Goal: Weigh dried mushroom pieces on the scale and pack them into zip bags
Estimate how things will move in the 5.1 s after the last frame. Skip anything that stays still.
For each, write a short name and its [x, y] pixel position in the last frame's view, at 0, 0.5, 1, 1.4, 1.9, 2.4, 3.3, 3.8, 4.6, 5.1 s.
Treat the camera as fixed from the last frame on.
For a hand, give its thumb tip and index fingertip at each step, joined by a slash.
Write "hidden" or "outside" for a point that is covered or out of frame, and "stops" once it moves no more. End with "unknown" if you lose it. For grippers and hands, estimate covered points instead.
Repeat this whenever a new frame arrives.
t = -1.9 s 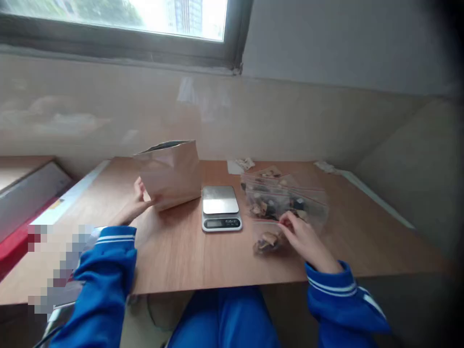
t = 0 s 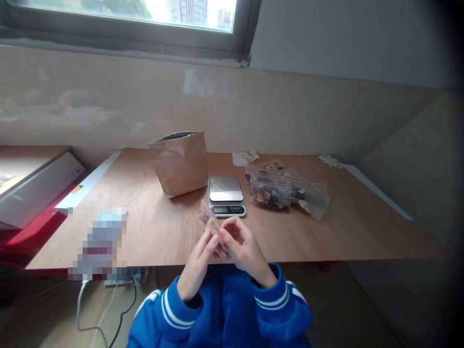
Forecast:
clear zip bag: [213, 230] [203, 223] [198, 225] [207, 210] [190, 212] [184, 207] [189, 207] [189, 209] stops
left hand: [218, 235]/[225, 243] [207, 223]/[213, 220] [205, 220]/[205, 234] [181, 217]/[178, 236] unknown
right hand: [222, 230]/[222, 233] [207, 234]/[212, 235] [203, 225]/[208, 232] [229, 200]/[237, 208] [209, 198]/[211, 208] [193, 201]/[182, 198] unknown

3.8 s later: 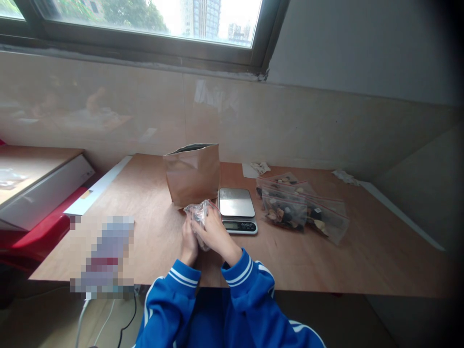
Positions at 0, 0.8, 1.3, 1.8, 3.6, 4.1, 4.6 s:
brown paper stand-up pouch: [193, 175] [193, 175] [193, 175] [193, 175] [188, 185] [186, 182] [187, 180]
handful of dried mushroom pieces: hidden [202, 231] [204, 224] [218, 181] [195, 155] [192, 160] [188, 157]
left hand: [191, 213]/[197, 208] [203, 222]/[202, 217] unknown
right hand: [192, 221]/[190, 208] [197, 243]/[196, 229] [200, 232]/[196, 223] [213, 184]/[215, 175] [188, 159]/[186, 151] [184, 165]/[179, 159] [182, 161]/[179, 152]

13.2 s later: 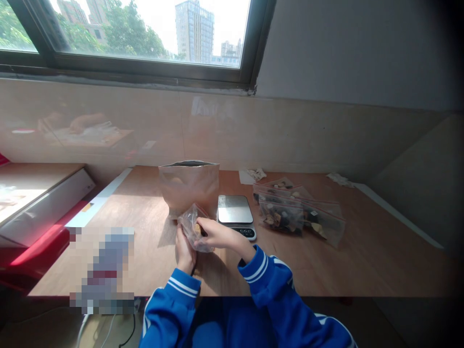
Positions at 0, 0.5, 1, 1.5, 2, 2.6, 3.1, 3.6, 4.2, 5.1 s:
handful of dried mushroom pieces: [198, 228] [199, 214] [200, 207] [206, 163] [191, 157] [188, 161] [188, 166] [187, 160] hidden hidden
right hand: [194, 247]/[196, 235] [195, 221]/[199, 219] [197, 215]/[200, 213] [202, 171]/[203, 167] [192, 163]/[191, 160] [190, 166]/[190, 169] [187, 168]/[192, 176] [190, 165]/[186, 163] [183, 166]/[191, 172] [198, 219]/[192, 224]

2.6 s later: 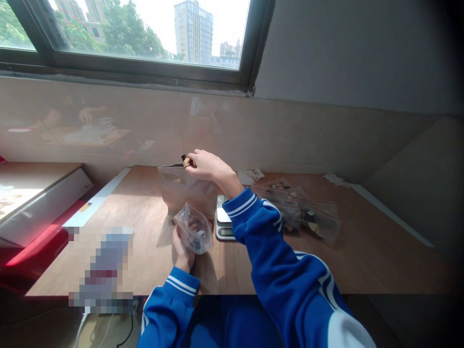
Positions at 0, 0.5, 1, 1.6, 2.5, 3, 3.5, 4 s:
dark dried mushroom piece: hidden hidden hidden hidden hidden hidden [197, 226] [200, 187]
right hand: [190, 166]/[190, 169] [186, 168]/[191, 176] [190, 165]/[186, 163] [182, 166]/[190, 172] [197, 218]/[191, 223] [201, 245]/[197, 240] [200, 235]/[199, 235] [203, 186]/[200, 184]

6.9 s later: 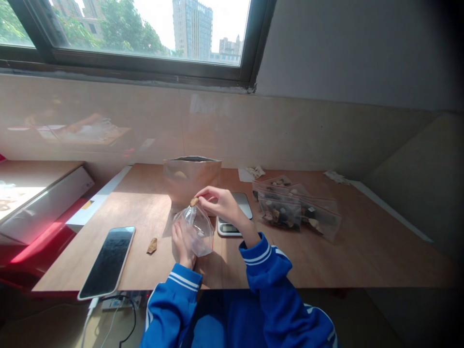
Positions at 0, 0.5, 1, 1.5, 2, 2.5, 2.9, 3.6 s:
right hand: [200, 200]/[196, 199] [203, 162]/[199, 163] [201, 202]/[201, 200] [219, 216]/[224, 208] [223, 216]/[224, 205] [214, 193]/[214, 189] stops

